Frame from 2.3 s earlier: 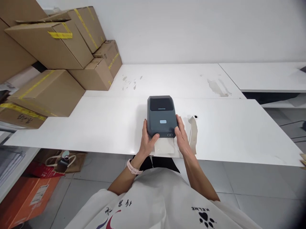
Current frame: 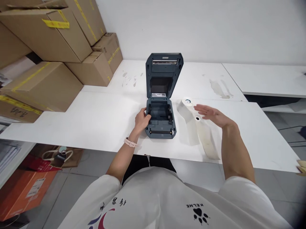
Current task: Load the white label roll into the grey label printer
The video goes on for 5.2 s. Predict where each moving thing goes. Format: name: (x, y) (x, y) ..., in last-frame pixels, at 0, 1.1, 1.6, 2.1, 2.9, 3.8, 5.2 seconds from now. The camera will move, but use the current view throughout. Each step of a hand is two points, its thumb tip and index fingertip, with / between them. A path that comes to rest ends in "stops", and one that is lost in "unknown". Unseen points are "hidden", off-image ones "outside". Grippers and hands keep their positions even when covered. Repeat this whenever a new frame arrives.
grey label printer with hinged lid: (161, 102) (161, 102) (161, 102) (161, 102) (161, 115) hidden (161, 104)
narrow white label roll: (196, 120) (158, 116) stops
left hand: (148, 116)/(148, 109) (151, 115)/(148, 108) (155, 114)/(149, 106) (155, 114)/(149, 107) unknown
right hand: (198, 116)/(194, 106) (160, 125)/(154, 123) (163, 133)/(155, 130) (182, 106)/(182, 95) (168, 124)/(178, 109) unknown

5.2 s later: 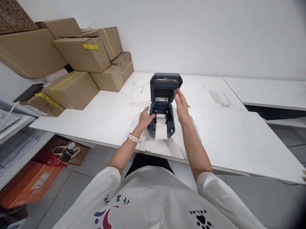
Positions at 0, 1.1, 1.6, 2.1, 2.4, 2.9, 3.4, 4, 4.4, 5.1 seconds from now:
grey label printer with hinged lid: (163, 106) (161, 101) (161, 101) (161, 101) (161, 101) (161, 101) (161, 101) (161, 101) (164, 109) (162, 114)
wide white label roll: (185, 109) (185, 109) (185, 109) (191, 107) (163, 108) (160, 111) stops
narrow white label roll: (161, 116) (182, 122) (178, 115) stops
left hand: (155, 115)/(150, 106) (151, 117)/(151, 105) (152, 116)/(152, 105) (152, 116)/(151, 105) (151, 116)/(151, 105) (151, 116)/(151, 105) (152, 115)/(151, 105) (158, 124)/(150, 114) (148, 119)/(145, 115) (154, 122)/(150, 116)
right hand: (176, 96)/(175, 89) (186, 122)/(179, 120) (195, 107)/(192, 100) (184, 104)/(183, 99) (163, 114)/(159, 103) (157, 119)/(154, 112) (156, 129)/(154, 123) (191, 75)/(192, 69) (184, 93)/(173, 93) (169, 123)/(172, 113)

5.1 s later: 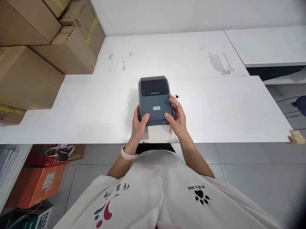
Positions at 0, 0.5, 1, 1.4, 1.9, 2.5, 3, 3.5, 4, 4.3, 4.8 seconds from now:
grey label printer with hinged lid: (155, 101) (155, 101) (155, 101) (155, 100) (153, 91) (152, 84) stops
wide white label roll: (154, 97) (154, 97) (154, 97) (154, 97) (154, 97) (151, 97) (194, 77) (188, 86) stops
narrow white label roll: (176, 97) (176, 97) (176, 97) (176, 97) (176, 97) (176, 97) (176, 97) (176, 97) (174, 100) (166, 100) (151, 100)
left hand: (147, 114)/(141, 106) (159, 132)/(150, 140) (147, 123)/(137, 110) (142, 120)/(137, 105) (143, 104)/(140, 97) (141, 104)/(142, 100) stops
right hand: (166, 114)/(168, 100) (166, 113)/(163, 105) (157, 118)/(158, 108) (166, 121)/(171, 102) unknown

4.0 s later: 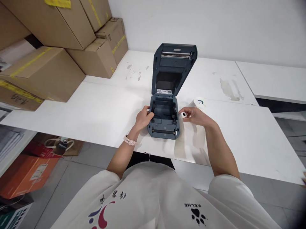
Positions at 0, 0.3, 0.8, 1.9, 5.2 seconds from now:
grey label printer with hinged lid: (165, 97) (165, 97) (165, 97) (165, 97) (165, 115)
narrow white label roll: (183, 116) (177, 115) (161, 112) (162, 114) (162, 114)
left hand: (151, 114)/(152, 109) (151, 114)/(152, 109) (152, 114)/(152, 109) (156, 113)/(152, 109) (159, 133)/(154, 122)
right hand: (181, 119)/(179, 116) (171, 121)/(171, 114) (160, 115)/(157, 110) (159, 142)/(156, 127) (174, 126)/(179, 112)

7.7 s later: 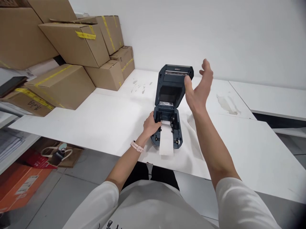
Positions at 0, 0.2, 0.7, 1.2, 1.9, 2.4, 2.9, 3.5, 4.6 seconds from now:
grey label printer with hinged lid: (168, 108) (168, 107) (168, 107) (168, 107) (168, 107) (168, 107) (168, 107) (168, 107) (169, 123)
wide white label roll: (199, 117) (199, 117) hidden hidden hidden (167, 118) stops
narrow white label roll: (165, 123) (165, 123) (198, 115) (184, 113) hidden hidden (185, 114) stops
right hand: (190, 76)/(198, 59) (168, 112)/(161, 110) (199, 120)/(191, 115) (184, 116)/(178, 112) unknown

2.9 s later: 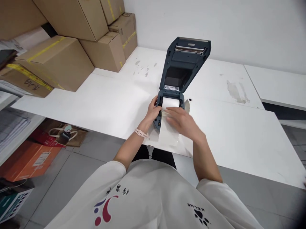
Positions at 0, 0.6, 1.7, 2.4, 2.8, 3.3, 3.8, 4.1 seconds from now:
grey label printer with hinged lid: (172, 93) (172, 93) (174, 108) (174, 108) (174, 109) (174, 109) (174, 109) (176, 94)
right hand: (168, 117)/(163, 110) (164, 126)/(162, 117) (186, 116)/(178, 110) (184, 120)/(177, 113) (184, 120)/(178, 112) (172, 123)/(173, 116) (186, 128)/(192, 112) (203, 77)/(219, 52)

